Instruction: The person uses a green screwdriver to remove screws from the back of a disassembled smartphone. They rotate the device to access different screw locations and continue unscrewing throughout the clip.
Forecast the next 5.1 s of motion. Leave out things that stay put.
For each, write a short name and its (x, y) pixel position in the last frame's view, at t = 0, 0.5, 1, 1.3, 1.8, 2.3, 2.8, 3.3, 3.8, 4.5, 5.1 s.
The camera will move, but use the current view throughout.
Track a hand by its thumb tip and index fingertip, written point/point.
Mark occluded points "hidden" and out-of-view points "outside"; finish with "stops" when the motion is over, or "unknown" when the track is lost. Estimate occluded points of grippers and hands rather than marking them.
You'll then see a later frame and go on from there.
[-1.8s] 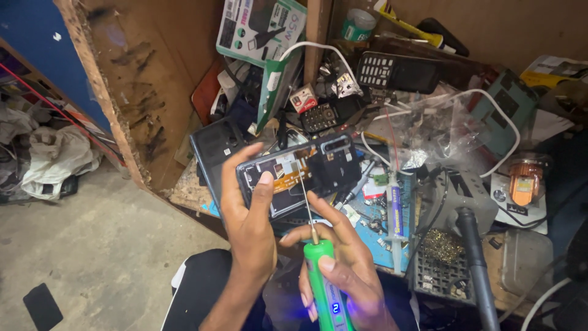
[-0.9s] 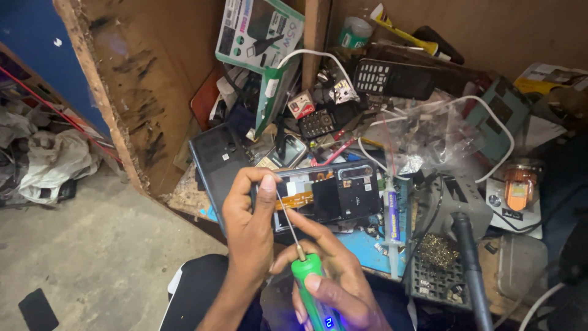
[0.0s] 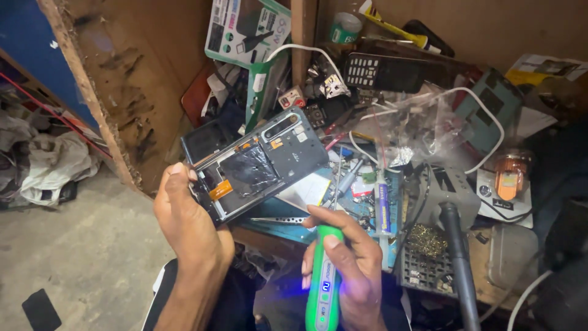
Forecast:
disassembled black smartphone: (259, 166) (371, 174) (351, 183) (351, 179) (348, 179) (313, 171) (307, 182) (268, 172) (289, 158) (249, 123) (247, 123)
green electric screwdriver: (325, 268) (327, 258) (316, 261) (318, 258) (320, 259) (323, 254) (327, 257) (332, 231) (338, 236) (317, 237) (312, 248)
left hand: (174, 167)/(192, 182) (252, 182)/(267, 191) (257, 187)/(213, 138) (278, 153)/(220, 102) (314, 160)/(323, 133) (289, 162)/(287, 126) (303, 153)/(306, 135) (247, 146)/(240, 127) (254, 148)/(256, 131) (222, 140)/(232, 121) (223, 141)/(228, 122)
right hand: (332, 240)/(315, 209) (339, 189)/(326, 187) (318, 205)/(320, 181) (319, 202)/(314, 181) (314, 205)/(311, 184) (326, 203)/(306, 191) (335, 203)/(312, 186) (339, 199)/(323, 185) (346, 195)/(337, 198) (307, 214)/(319, 165) (295, 228)/(292, 175)

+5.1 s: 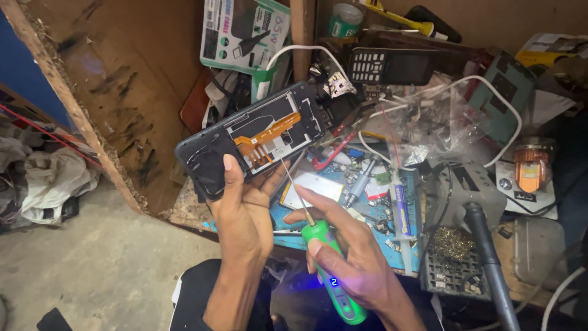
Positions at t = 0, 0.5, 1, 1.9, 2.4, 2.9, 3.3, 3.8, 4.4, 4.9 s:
disassembled black smartphone: (252, 139) (253, 140) (255, 142) (254, 141) (255, 141) (267, 146) (326, 158) (331, 183) (323, 171) (318, 175)
green electric screwdriver: (329, 265) (329, 266) (332, 266) (332, 265) (333, 264) (342, 257) (355, 246) (360, 243) (358, 245) (356, 249)
left hand: (228, 161)/(232, 138) (230, 161)/(232, 138) (231, 162)/(234, 140) (232, 162)/(233, 140) (232, 163)/(234, 139) (244, 165)/(247, 140) (265, 192)/(304, 152) (294, 174)/(300, 154) (291, 175)/(305, 192) (312, 198)/(299, 156)
right hand: (310, 246)/(302, 189) (309, 244)/(299, 192) (311, 245)/(304, 191) (312, 245)/(309, 186) (312, 243)/(306, 188) (335, 237)/(329, 179) (362, 219)/(357, 165) (367, 215)/(366, 163) (368, 218)/(368, 163) (358, 223)/(351, 166)

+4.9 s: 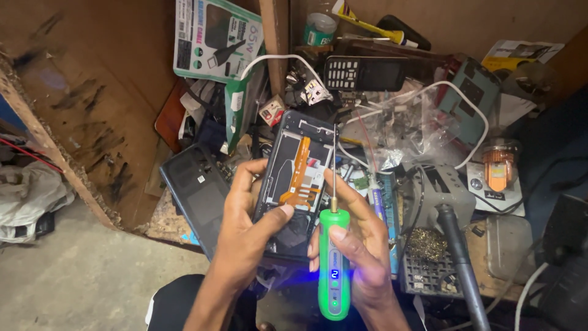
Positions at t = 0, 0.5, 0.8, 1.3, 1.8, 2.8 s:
disassembled black smartphone: (296, 184) (267, 167) (257, 160) (245, 151) (250, 156) (296, 168)
green electric screwdriver: (334, 257) (338, 253) (337, 254) (324, 256) (321, 260) (317, 272)
left hand: (290, 208)/(277, 166) (278, 191)/(241, 151) (276, 188)/(225, 145) (272, 186)/(212, 141) (271, 190)/(217, 141) (294, 204)/(271, 142)
right hand: (335, 232)/(329, 174) (350, 216)/(341, 168) (342, 224)/(333, 169) (325, 232)/(316, 180) (324, 239)/(313, 184) (316, 248)/(303, 193)

